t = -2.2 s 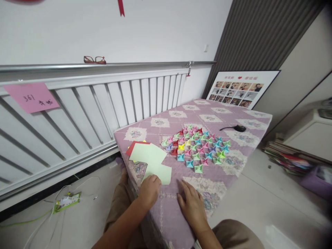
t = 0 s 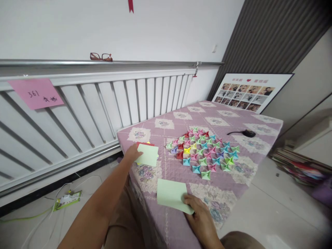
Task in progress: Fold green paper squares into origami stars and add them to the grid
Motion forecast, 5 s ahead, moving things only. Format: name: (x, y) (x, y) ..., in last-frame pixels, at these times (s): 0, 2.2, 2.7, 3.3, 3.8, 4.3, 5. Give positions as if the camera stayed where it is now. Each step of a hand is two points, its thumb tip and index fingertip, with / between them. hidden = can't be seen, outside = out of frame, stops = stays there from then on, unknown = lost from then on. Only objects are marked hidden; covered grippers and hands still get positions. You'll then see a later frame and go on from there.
light green paper square: (147, 155) (141, 150) (144, 144) (146, 152) stops
left hand: (141, 153)/(137, 148) (133, 146)/(132, 143) (137, 143)/(137, 141) (139, 161)/(140, 154) (161, 204)/(166, 203) (158, 199)/(156, 203) (159, 194)/(155, 198)
right hand: (187, 208)/(184, 203) (186, 206)/(184, 203) (187, 206)/(184, 203) (188, 208)/(184, 204) (187, 208)/(184, 204) (186, 202)/(185, 204) (183, 195)/(184, 196)

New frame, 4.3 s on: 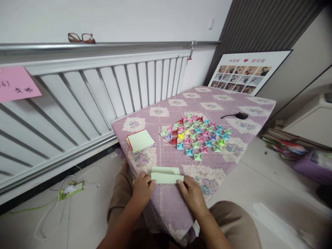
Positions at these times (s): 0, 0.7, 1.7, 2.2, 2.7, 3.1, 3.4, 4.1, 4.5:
left hand: (154, 180)/(152, 185) (155, 176)/(151, 181) (154, 175)/(149, 178) (154, 174)/(149, 177) (154, 175)/(149, 177) (158, 176)/(159, 173) (163, 182)/(168, 181) (160, 185)/(164, 183) (148, 186)/(156, 182)
right hand: (179, 180)/(178, 182) (177, 175)/(178, 176) (177, 174)/(179, 176) (177, 173)/(179, 176) (177, 174)/(179, 176) (178, 174)/(180, 176) (180, 174)/(180, 171) (170, 187)/(166, 180) (171, 189)/(169, 181)

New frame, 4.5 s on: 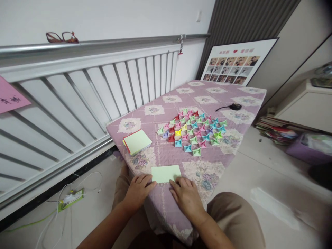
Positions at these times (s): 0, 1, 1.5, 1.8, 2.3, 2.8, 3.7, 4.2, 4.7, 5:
light green paper square for folding: (166, 174) (165, 173) (167, 173) (166, 172) (167, 172) (166, 175) (164, 177) (165, 174) (167, 178) (169, 183)
left hand: (148, 188)/(156, 183) (147, 185)/(152, 182) (157, 183)/(159, 181) (158, 184)/(160, 182) (160, 183)/(161, 182) (158, 188)/(159, 189) (160, 185)/(161, 175) (161, 182)/(163, 181) (164, 181)/(166, 180) (165, 183)/(167, 182)
right hand: (173, 188)/(170, 181) (166, 185)/(163, 180) (167, 186)/(163, 181) (167, 186)/(163, 182) (167, 186)/(164, 182) (168, 185)/(165, 183) (173, 185)/(169, 183) (172, 184)/(170, 185) (173, 184)/(176, 191) (175, 183)/(173, 186)

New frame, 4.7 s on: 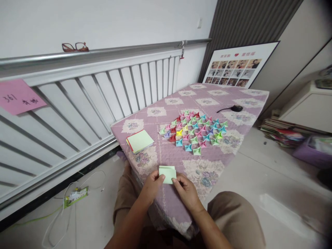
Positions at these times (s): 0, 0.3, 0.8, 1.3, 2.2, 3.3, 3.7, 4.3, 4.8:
light green paper square for folding: (168, 174) (169, 179) (169, 182) (169, 182) (170, 184) stops
right hand: (173, 179)/(176, 186) (174, 178)/(173, 182) (175, 177)/(175, 183) (174, 176)/(176, 182) (175, 176)/(178, 182) (175, 176)/(175, 174) (174, 176)/(174, 179) stops

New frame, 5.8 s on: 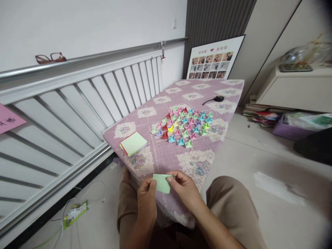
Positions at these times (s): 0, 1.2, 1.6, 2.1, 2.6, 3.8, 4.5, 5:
light green paper square for folding: (162, 183) (161, 184) (160, 184) (160, 183) (158, 181) (160, 171) stops
left hand: (155, 180)/(157, 182) (152, 181)/(155, 183) (153, 180)/(155, 183) (153, 180)/(154, 183) (151, 178)/(152, 182) (163, 181)/(164, 185) (163, 184)/(166, 185) (162, 185)/(164, 187)
right hand: (167, 177)/(167, 176) (169, 175)/(169, 177) (169, 174)/(170, 179) (165, 177)/(170, 185) (163, 182)/(168, 189) (165, 178)/(166, 186) (171, 175)/(173, 181) (173, 174)/(174, 180)

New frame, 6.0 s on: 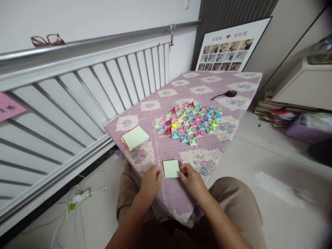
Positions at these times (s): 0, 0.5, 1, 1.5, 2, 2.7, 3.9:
light green paper square for folding: (171, 169) (172, 168) (170, 166) (172, 172) (169, 177) (167, 174) (166, 173)
left hand: (161, 174)/(164, 175) (170, 183)/(174, 178) (165, 182)/(168, 175) (165, 182)/(171, 180) (159, 189)/(165, 188) (152, 183)/(153, 183) (154, 178)/(151, 180)
right hand: (179, 173)/(181, 170) (182, 170)/(181, 168) (177, 171)/(178, 173) (176, 182)/(173, 181) (172, 189)/(168, 185) (168, 182)/(170, 187) (167, 178)/(171, 183)

